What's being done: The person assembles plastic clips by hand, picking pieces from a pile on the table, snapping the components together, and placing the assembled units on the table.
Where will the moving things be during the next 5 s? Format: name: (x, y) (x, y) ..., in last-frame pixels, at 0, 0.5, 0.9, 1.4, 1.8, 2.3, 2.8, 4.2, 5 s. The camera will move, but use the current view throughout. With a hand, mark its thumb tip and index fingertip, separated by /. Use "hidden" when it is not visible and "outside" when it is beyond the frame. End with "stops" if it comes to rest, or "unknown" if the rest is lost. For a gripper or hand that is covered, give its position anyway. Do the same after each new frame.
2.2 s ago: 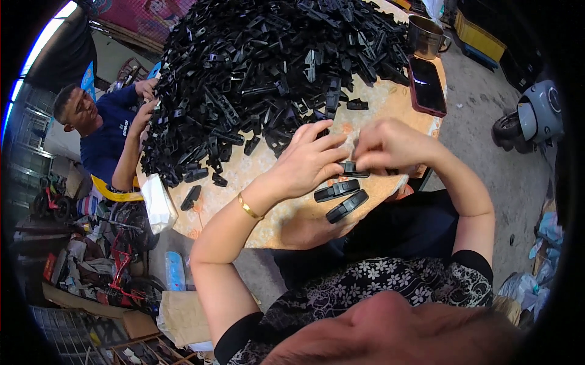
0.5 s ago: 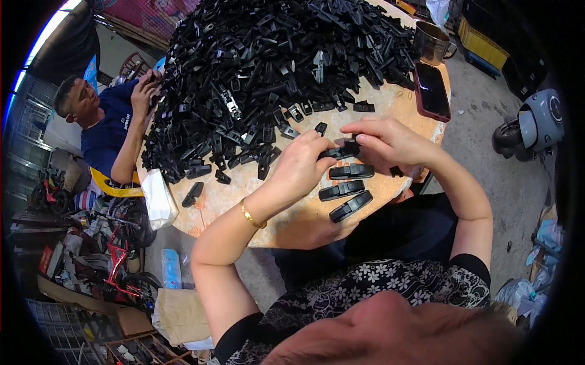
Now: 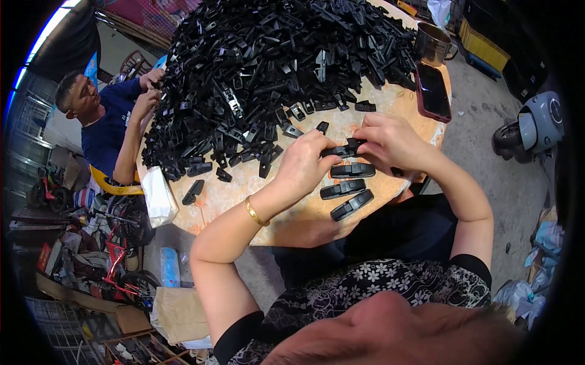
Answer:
black plastic clip: (339, 151) (343, 150) (344, 149) (369, 200) stops
black plastic clip: hidden hidden hidden hidden hidden (276, 99) (339, 150) (347, 193) (347, 193)
black plastic clip: hidden hidden hidden hidden hidden hidden hidden (319, 140) (336, 147)
small black clip piece: hidden hidden hidden hidden (360, 119) (372, 135) (361, 148) hidden hidden
left hand: (335, 160)/(332, 150) (336, 157)/(331, 150) (342, 160)/(339, 152) (293, 123)/(274, 111) (237, 107)/(220, 90) (280, 113)/(270, 98) (331, 157)/(327, 145) (306, 131)/(311, 130) (321, 159)/(319, 152)
right hand: (363, 151)/(359, 138) (363, 154)/(363, 140) (354, 160)/(356, 145) (370, 172)/(368, 162) (363, 125)/(359, 112) (378, 137)/(371, 126) (366, 155)/(363, 141) (376, 127)/(367, 117) (356, 145)/(349, 132)

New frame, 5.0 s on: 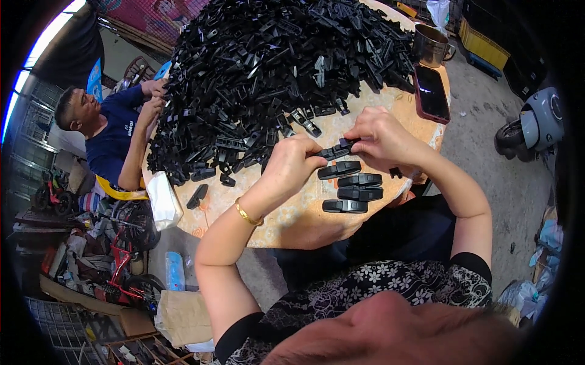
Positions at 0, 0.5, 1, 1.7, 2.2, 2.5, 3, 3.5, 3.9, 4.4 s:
black plastic clip: (345, 206) (351, 229) hidden hidden hidden hidden hidden hidden hidden hidden
black plastic clip: (360, 193) (370, 213) hidden hidden hidden hidden hidden hidden hidden hidden
black plastic clip: (333, 151) (344, 179) (350, 180) stops
black plastic clip: hidden hidden (241, 132) (330, 161) (338, 159) (354, 167) (358, 185) stops
black plastic clip: hidden hidden hidden hidden hidden hidden hidden (348, 155) (335, 150) (335, 150)
small black clip piece: hidden hidden (351, 113) (357, 139) hidden hidden hidden hidden hidden hidden
small black clip piece: hidden hidden hidden hidden hidden hidden hidden hidden (340, 102) (353, 134)
left hand: (322, 163)/(319, 156) (290, 159)/(289, 144) (232, 140)/(232, 129) (325, 163)/(323, 154) (333, 168)/(330, 158) (340, 171)/(337, 161) (303, 134)/(304, 124) (341, 163)/(346, 148) (328, 160)/(326, 146) (330, 159)/(326, 147)
right hand: (356, 148)/(348, 136) (367, 179)/(363, 172) (349, 119)/(346, 107) (364, 144)/(357, 133) (355, 164)/(351, 152) (344, 142)/(343, 138) (334, 81)/(325, 74) (350, 109)/(341, 105) (351, 101)/(342, 91) (359, 143)/(352, 128)

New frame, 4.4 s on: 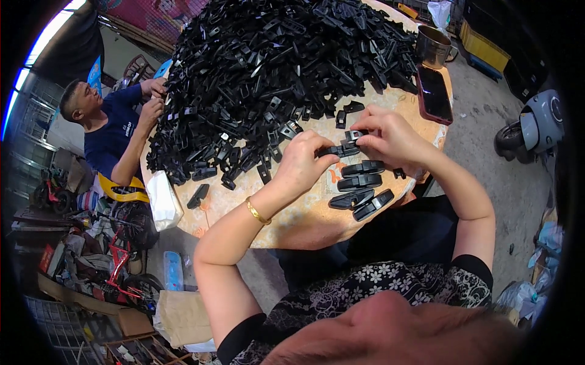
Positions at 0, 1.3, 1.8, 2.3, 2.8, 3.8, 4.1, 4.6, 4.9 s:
black plastic clip: (338, 151) (320, 129) (331, 154) (336, 154) (355, 172) (354, 178) stops
left hand: (333, 160)/(330, 147) (329, 134)/(330, 129) (325, 163)/(321, 153) (328, 164)/(324, 154) (343, 179)/(341, 165) (343, 120)/(331, 86) (363, 122)/(356, 87) (310, 95)/(305, 65) (301, 98)/(290, 78)
right hand: (362, 144)/(355, 129) (339, 133)/(333, 122) (348, 144)/(341, 135) (362, 154)/(356, 140) (350, 145)/(349, 136) (253, 32)/(264, 11) (235, 67)/(236, 37) (316, 12)/(319, 7) (313, 39)/(329, 34)

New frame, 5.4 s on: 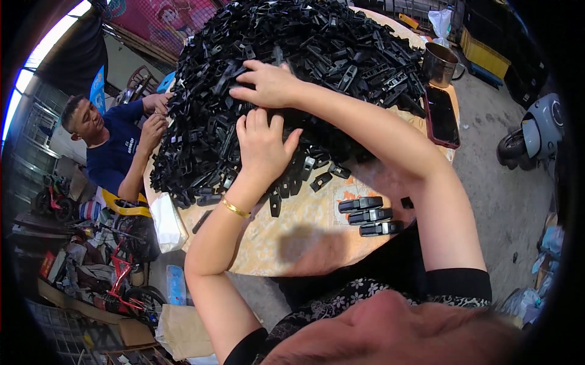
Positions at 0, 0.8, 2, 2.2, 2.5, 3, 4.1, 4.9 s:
black plastic clip: (381, 229) (381, 229) (381, 229) (388, 258) hidden hidden hidden hidden
black plastic clip: hidden hidden (363, 206) (355, 198) (368, 206) (370, 217) (364, 236) (364, 236)
small black clip piece: hidden hidden (368, 192) (377, 211) (378, 192) hidden hidden hidden
left hand: (295, 134)/(279, 116) (358, 187)/(373, 160) (345, 200)/(348, 188) (340, 196)/(339, 182) (357, 207)/(352, 196) (355, 219)/(346, 207) (349, 190)/(348, 170) (342, 201)/(340, 190)
right hand: (230, 96)/(239, 80) (366, 161)/(361, 150) (377, 199)/(370, 187) (389, 217)/(381, 204) (385, 198)/(382, 185) (375, 216)/(373, 202) (380, 193)/(378, 176) (380, 203)/(376, 187)

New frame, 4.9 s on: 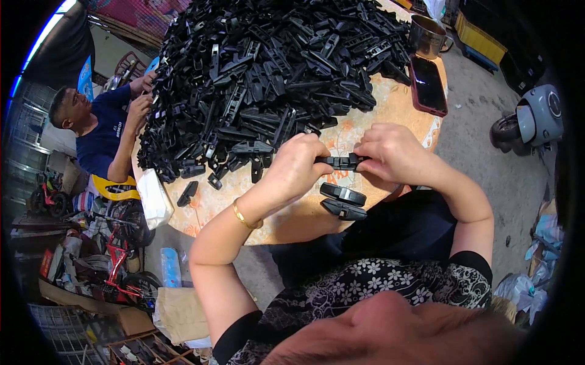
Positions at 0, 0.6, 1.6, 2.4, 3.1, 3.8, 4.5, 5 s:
black plastic clip: (338, 162) (343, 162) (357, 184) stops
black plastic clip: hidden hidden (335, 163) (338, 163) (342, 163) (344, 182) stops
left hand: (326, 169)/(324, 157) (335, 170)/(330, 161) (329, 161)/(329, 154) (335, 157)/(336, 153) (335, 171)/(332, 162) (279, 126)/(276, 114) (329, 167)/(328, 153) (335, 169)/(331, 159)
right hand: (366, 171)/(360, 154) (351, 172)/(354, 157) (360, 131)/(349, 130) (370, 145)/(363, 130) (359, 165)/(355, 153) (343, 131)/(342, 124) (366, 161)/(361, 147) (370, 161)/(367, 150)

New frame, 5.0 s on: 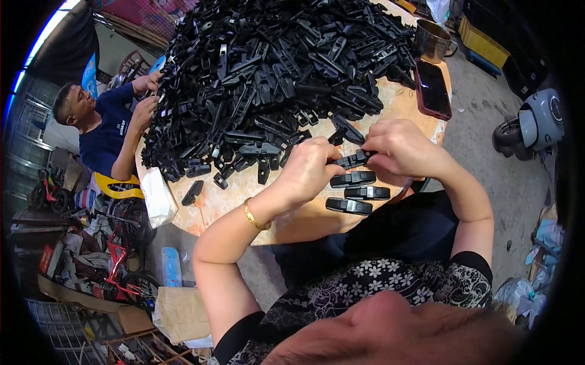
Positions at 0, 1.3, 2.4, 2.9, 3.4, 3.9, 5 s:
black plastic clip: (350, 161) (353, 170) (353, 170) (378, 225) hidden hidden hidden
black plastic clip: (347, 130) (327, 146) (344, 151) (363, 202) stops
black plastic clip: hidden hidden hidden (255, 148) (299, 142) (347, 160) (348, 168)
left hand: (340, 170)/(336, 160) (333, 156)/(329, 133) (335, 163)/(331, 152) (264, 161)/(261, 136) (297, 146)/(296, 139) (350, 183)/(351, 168) (343, 177)/(338, 171)
right hand: (375, 163)/(372, 152) (357, 140)/(340, 123) (362, 156)/(354, 140) (369, 207)/(356, 196) (329, 163)/(327, 155) (374, 154)/(366, 144) (361, 177)/(360, 162)

